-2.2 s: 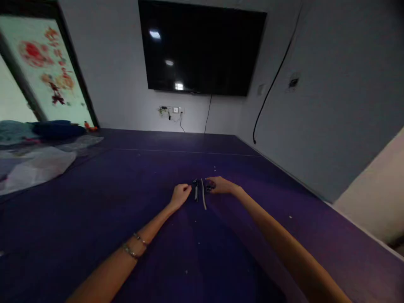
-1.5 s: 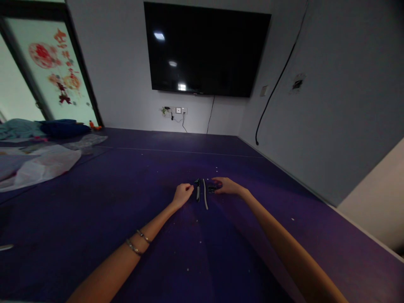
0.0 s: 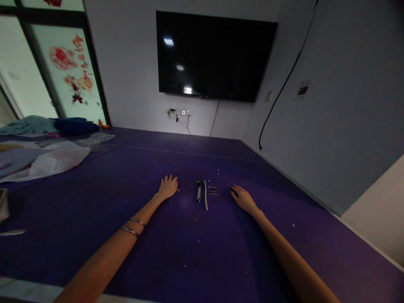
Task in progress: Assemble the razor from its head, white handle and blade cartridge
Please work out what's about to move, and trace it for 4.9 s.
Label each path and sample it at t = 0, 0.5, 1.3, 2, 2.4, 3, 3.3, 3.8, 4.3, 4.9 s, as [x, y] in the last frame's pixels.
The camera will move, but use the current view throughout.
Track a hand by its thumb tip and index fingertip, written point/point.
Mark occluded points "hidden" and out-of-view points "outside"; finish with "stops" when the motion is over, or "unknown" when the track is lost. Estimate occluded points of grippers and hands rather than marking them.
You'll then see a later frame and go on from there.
black and silver razor: [199, 191] [199, 191] [200, 190] [201, 187] [191, 178] [187, 180] [187, 182] [187, 182] [195, 182] [199, 172]
left hand: [177, 182]/[177, 178] [177, 182]/[177, 178] [199, 185]/[197, 187] [203, 180]/[201, 186] [192, 172]/[194, 176] [190, 172]/[190, 177] [190, 176]/[189, 180] [190, 173]/[190, 179] [195, 173]/[199, 183] [202, 171]/[204, 174]
right hand: [232, 192]/[231, 187] [233, 193]/[231, 188] [233, 193]/[231, 188] [233, 193]/[231, 188] [233, 193]/[231, 188] [233, 193]/[231, 188] [233, 193]/[231, 188] [233, 193]/[231, 188] [233, 193]/[231, 188] [216, 190]/[217, 196]

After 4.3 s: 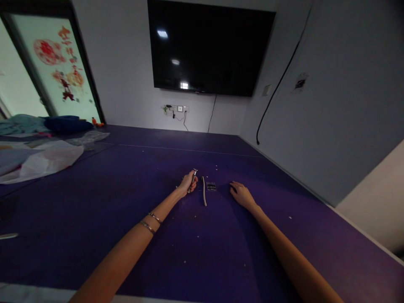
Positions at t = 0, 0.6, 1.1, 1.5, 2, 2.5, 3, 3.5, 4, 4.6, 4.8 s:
black and silver razor: [193, 178] [197, 169] [202, 173] [204, 171] [202, 172] [201, 178] stops
long white handle: [205, 191] [205, 191] [205, 191] [222, 157] [222, 167] [218, 171] stops
left hand: [193, 170]/[197, 179] [200, 168]/[202, 170] [205, 173]/[204, 172] [208, 172]/[205, 170] [206, 176]/[204, 175] [207, 181]/[204, 178] stops
right hand: [231, 189]/[229, 184] [215, 186]/[216, 192] [204, 191]/[206, 195] [227, 164]/[224, 167] [233, 168]/[228, 166] [230, 171]/[226, 170] stops

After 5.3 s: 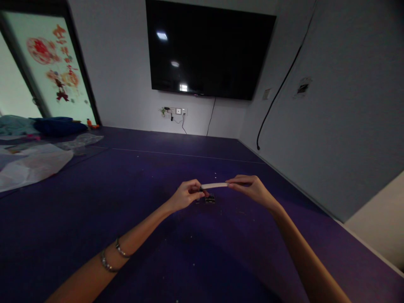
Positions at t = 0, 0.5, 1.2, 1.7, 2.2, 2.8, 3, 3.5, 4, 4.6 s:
long white handle: [218, 184] [221, 182] [221, 185] [223, 182] [228, 170] [214, 206] [217, 198] [214, 206] [213, 209] [214, 201]
left hand: [205, 195]/[203, 193] [205, 194]/[202, 193] [205, 194]/[203, 193] [206, 192]/[201, 191] [197, 181]/[202, 186] [200, 183]/[202, 187] [201, 185]/[203, 188] [202, 186]/[204, 189] stops
right hand: [231, 186]/[226, 183] [232, 185]/[228, 182] [231, 187]/[227, 184] [232, 185]/[228, 183] [227, 179]/[224, 179] [217, 214]/[213, 222] [218, 211]/[215, 217] [216, 216]/[212, 221] [216, 217]/[212, 224] [214, 213]/[211, 220]

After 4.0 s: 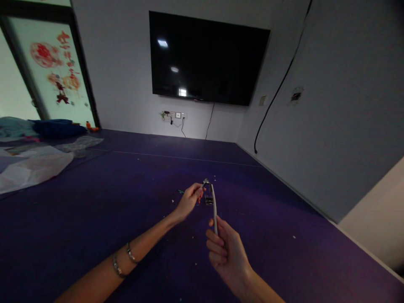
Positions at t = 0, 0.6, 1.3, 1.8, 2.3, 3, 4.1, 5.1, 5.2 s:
long white handle: [215, 209] [215, 201] [216, 201] [214, 201] [213, 209] [216, 206] [215, 205] [237, 179] [235, 176]
right hand: [218, 217]/[214, 223] [215, 213]/[213, 220] [216, 213]/[212, 219] [215, 211]/[212, 217] [216, 217]/[212, 222] [216, 216]/[213, 222] [216, 215]/[212, 220] [237, 183]/[233, 185] [236, 181]/[231, 181]

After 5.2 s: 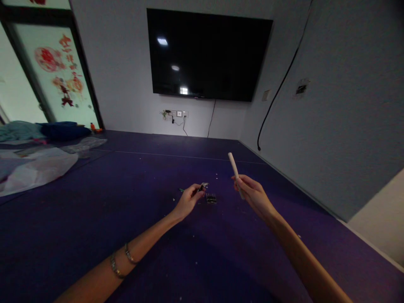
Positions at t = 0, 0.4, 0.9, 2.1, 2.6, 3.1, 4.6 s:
black and silver razor: [200, 189] [201, 192] [203, 193] [208, 209] [208, 212] [210, 210] [202, 193]
long white handle: [236, 173] [228, 187] [224, 194] [223, 191] [219, 190] [223, 193] [216, 190]
left hand: [205, 191]/[205, 191] [204, 193]/[210, 192] [205, 195]/[212, 194] [209, 201]/[215, 205] [209, 201]/[215, 204] [212, 203]/[217, 205] [205, 196]/[209, 197]
right hand: [237, 179]/[232, 179] [234, 188]/[235, 196] [230, 195]/[229, 199] [228, 191]/[229, 197] [225, 191]/[226, 197] [229, 194]/[228, 201] [227, 194]/[218, 189]

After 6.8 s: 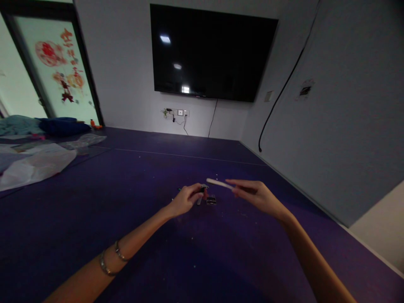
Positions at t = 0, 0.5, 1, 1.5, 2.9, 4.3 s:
black and silver razor: [201, 194] [199, 196] [201, 200] [200, 199] [201, 200] [199, 207]
long white handle: [224, 185] [213, 206] [209, 206] [205, 211] [209, 212] [212, 188]
left hand: [203, 194]/[207, 196] [204, 192]/[205, 192] [206, 196]/[205, 198] [205, 195]/[206, 195] [207, 195]/[206, 197] [204, 202]/[204, 203]
right hand: [235, 190]/[226, 184] [212, 199]/[210, 204] [209, 203]/[204, 212] [206, 205]/[202, 215] [210, 205]/[206, 217] [217, 190]/[216, 193]

